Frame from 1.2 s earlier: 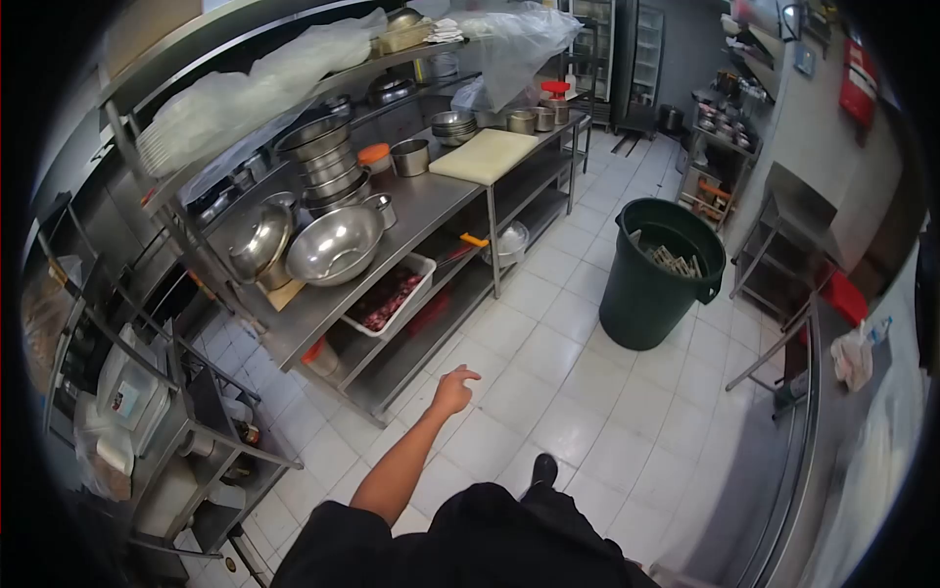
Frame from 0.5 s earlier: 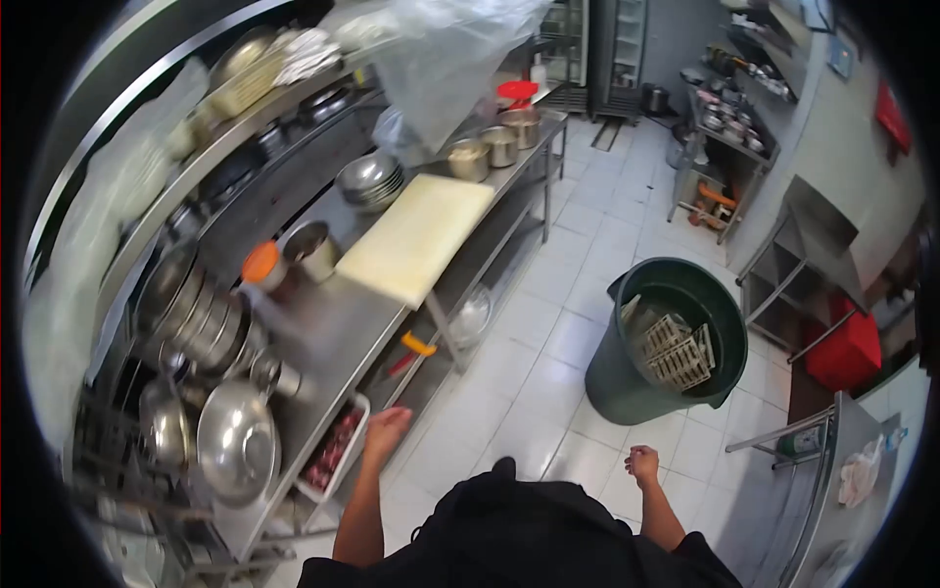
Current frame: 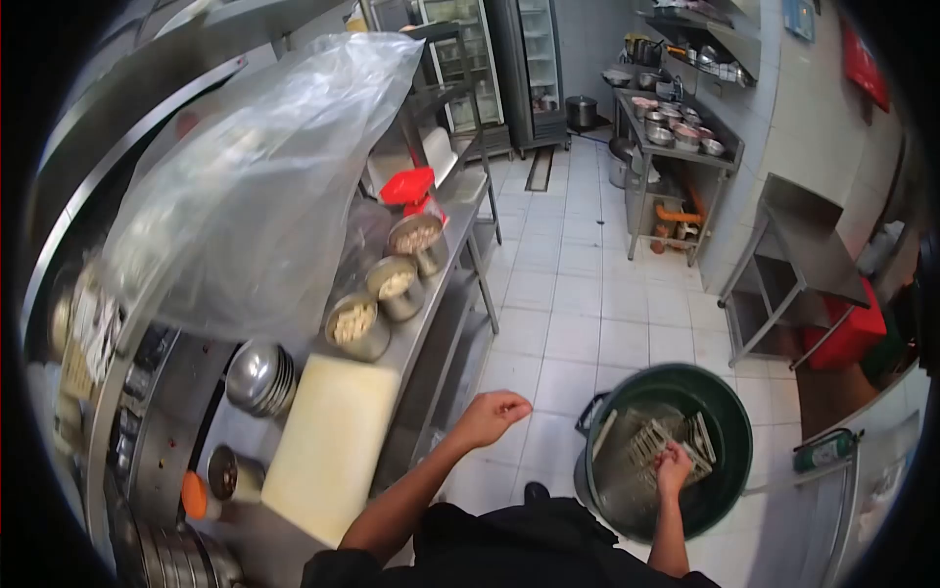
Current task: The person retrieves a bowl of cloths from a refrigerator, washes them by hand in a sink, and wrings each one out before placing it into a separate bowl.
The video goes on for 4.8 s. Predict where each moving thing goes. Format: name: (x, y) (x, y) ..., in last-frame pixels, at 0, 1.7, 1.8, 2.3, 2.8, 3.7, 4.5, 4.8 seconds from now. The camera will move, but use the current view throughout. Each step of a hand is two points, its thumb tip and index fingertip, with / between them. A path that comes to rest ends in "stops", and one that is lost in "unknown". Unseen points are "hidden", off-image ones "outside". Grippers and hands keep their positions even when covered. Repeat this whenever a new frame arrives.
left hand: (528, 410)/(526, 407) (560, 101)/(560, 104) (563, 98)/(563, 101) (553, 88)/(552, 89) (567, 76)/(567, 78) (565, 84)/(563, 88) (578, 85)/(579, 89) (600, 74)/(601, 79)
right hand: (666, 452)/(666, 444) (619, 195)/(621, 198) (619, 206)/(620, 207) (606, 118)/(605, 120) (611, 112)/(610, 113) (605, 92)/(605, 94) (605, 85)/(605, 86) (612, 83)/(612, 85)

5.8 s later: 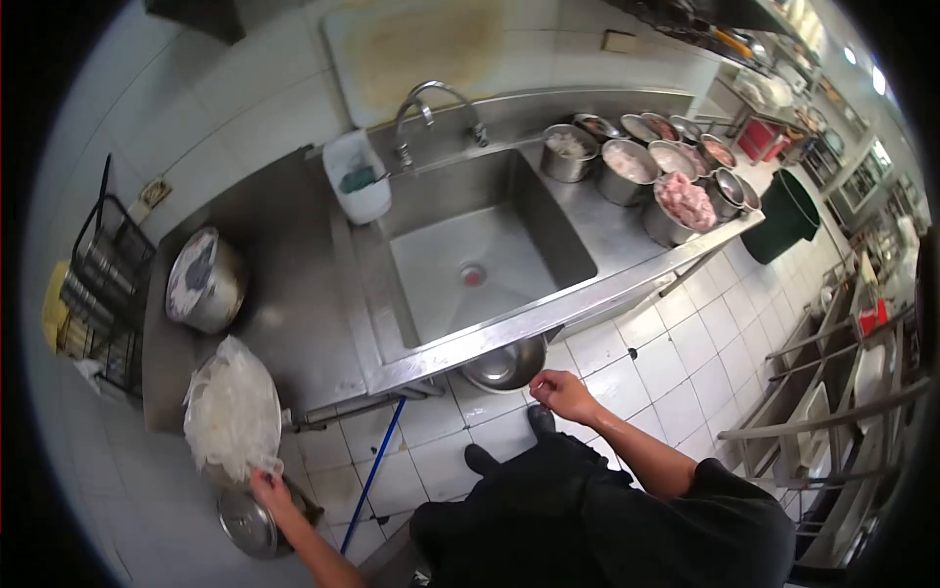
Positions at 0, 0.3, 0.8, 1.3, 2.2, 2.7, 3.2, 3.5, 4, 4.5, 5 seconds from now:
steel bowl with white plastic bags: (232, 412) (246, 385) (566, 232) (791, 263) (808, 201) (776, 153) (730, 110) (706, 101) (695, 91) stops
left hand: (257, 468)/(255, 459) (268, 475)/(262, 459) (552, 317)/(551, 301) (774, 261)/(777, 262) (798, 197)/(797, 198) (779, 159)/(776, 159) (742, 122)/(738, 122) (721, 113)/(716, 112) (753, 129)/(751, 131) (808, 185)/(803, 188) (835, 302)/(830, 305)
right hand: (535, 391)/(534, 392) (580, 375)/(579, 374) (702, 321)/(698, 323) (774, 379)/(771, 380) (784, 375)/(783, 377) (801, 317)/(801, 317) (812, 246)/(810, 247) (793, 254)/(791, 255) (790, 211)/(789, 213) (770, 213)/(768, 215) (752, 273)/(749, 272)

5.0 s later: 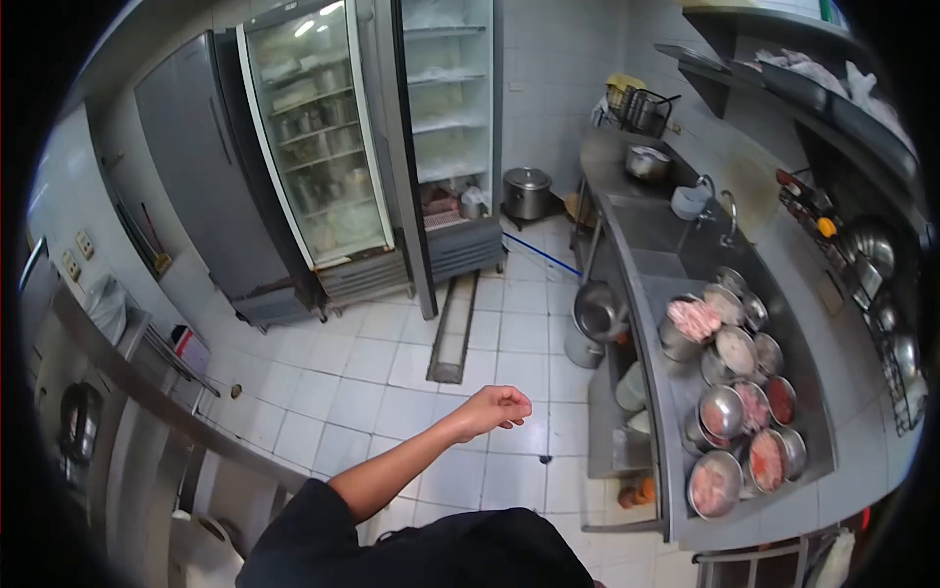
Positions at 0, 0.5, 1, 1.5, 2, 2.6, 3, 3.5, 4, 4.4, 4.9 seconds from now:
large aluminium pot of cloths: (646, 163) (646, 163) (646, 163) (646, 163) (646, 163) (649, 163) (647, 162) (645, 164) (637, 161) (632, 170) (627, 178)
left hand: (528, 407)/(528, 407) (452, 194)/(437, 187) (468, 206)/(465, 208) (553, 170)/(553, 170) (583, 152)/(582, 156) (637, 153)/(634, 159) (636, 163)/(636, 156) (637, 163)/(633, 160) (631, 157)/(629, 163) (619, 169)/(620, 172) (620, 179)/(619, 182)
right hand: (571, 583)/(575, 578) (591, 454)/(589, 460) (574, 285)/(573, 287) (600, 234)/(599, 236) (614, 191)/(616, 193) (621, 200)/(626, 201) (620, 204)/(624, 204) (621, 200)/(626, 201) (619, 199)/(624, 201) (612, 199)/(616, 200) (592, 221)/(596, 223)

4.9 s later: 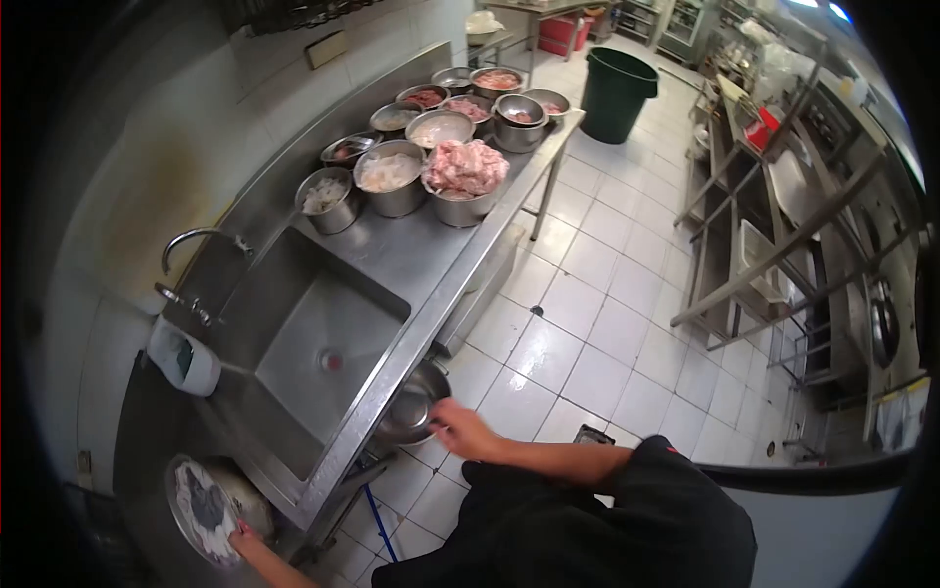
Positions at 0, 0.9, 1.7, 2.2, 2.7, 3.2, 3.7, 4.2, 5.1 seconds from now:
shiny steel mixing bowl: (413, 404) (413, 404) (427, 414) (398, 450) outside outside (171, 522) (168, 503) (168, 503)
blue-grey cloth: (206, 503) (206, 503) (206, 503) (206, 503) (206, 503) (206, 503) (206, 503) (228, 476) (202, 494)
left hand: (232, 518)/(238, 518) (278, 522)/(283, 518) (415, 425)/(421, 435) (412, 474)/(417, 477) outside outside (190, 572)/(188, 570) (187, 558)/(188, 562) (162, 543)/(157, 536)
right hand: (435, 429)/(432, 418) (573, 362)/(574, 364) (599, 373)/(601, 373) (475, 438)/(472, 433) (325, 522)/(323, 521) (211, 504)/(195, 488) (204, 507)/(186, 495) (164, 519)/(159, 516) (134, 513)/(130, 509)

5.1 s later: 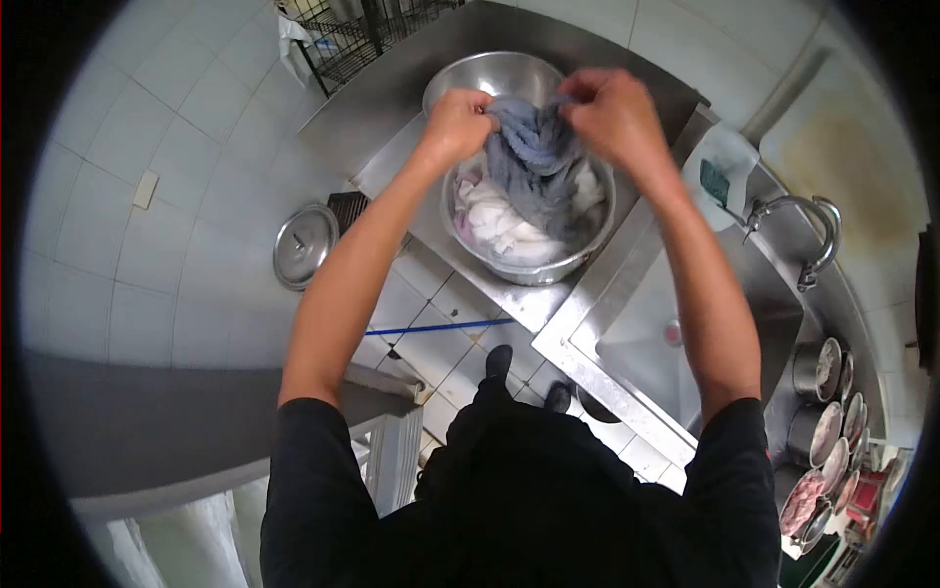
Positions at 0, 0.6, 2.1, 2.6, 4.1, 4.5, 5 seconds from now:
blue-grey cloth: (532, 157) (553, 167) (559, 159) (678, 351) (659, 319) (658, 349) (680, 328)
left hand: (495, 125)/(500, 113) (551, 122)/(547, 119) (587, 126)/(591, 130) (687, 331)/(688, 319) (663, 313)/(666, 321) (651, 339)/(637, 334) (671, 309)/(679, 325)
right hand: (574, 105)/(570, 91) (623, 230)/(623, 212) (602, 149)/(584, 155) (706, 355)/(700, 360) (670, 336)/(677, 324) (691, 355)/(696, 359) (674, 337)/(672, 344)

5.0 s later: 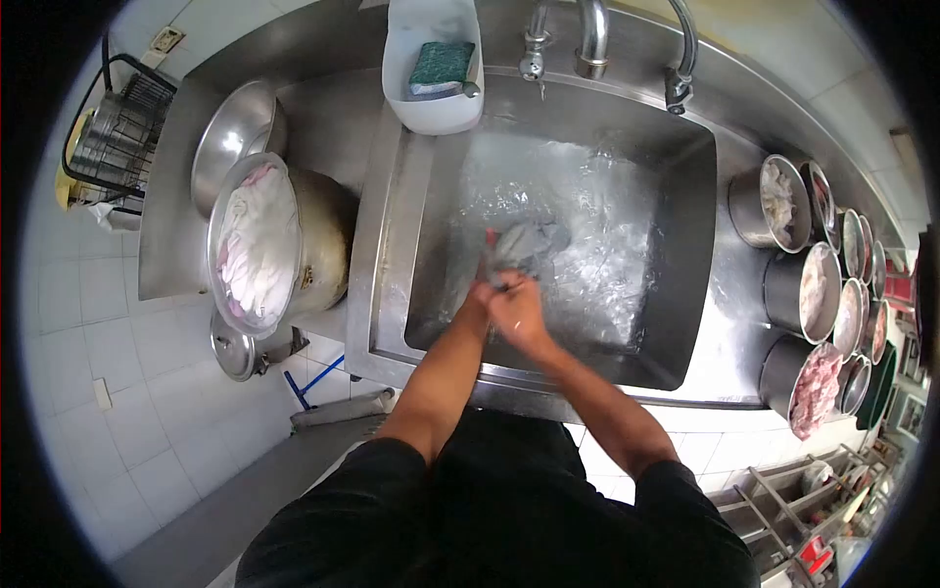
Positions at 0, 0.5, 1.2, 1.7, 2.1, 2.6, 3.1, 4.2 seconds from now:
blue-grey cloth: (521, 250) (534, 273) (495, 268) (495, 292) (552, 296) (515, 265) (509, 351) (165, 242)
left hand: (491, 238)/(528, 243) (487, 268)/(467, 260) (484, 251)/(489, 250) (522, 287)/(500, 242) (554, 301)/(551, 275) (505, 223)/(536, 234) (554, 263)/(557, 270) (282, 243)/(280, 232)
right hand: (480, 288)/(488, 294) (593, 250)/(608, 250) (500, 282)/(511, 290) (512, 305)/(516, 292) (568, 262)/(529, 260) (538, 244)/(543, 240) (521, 371)/(523, 366) (226, 212)/(230, 206)

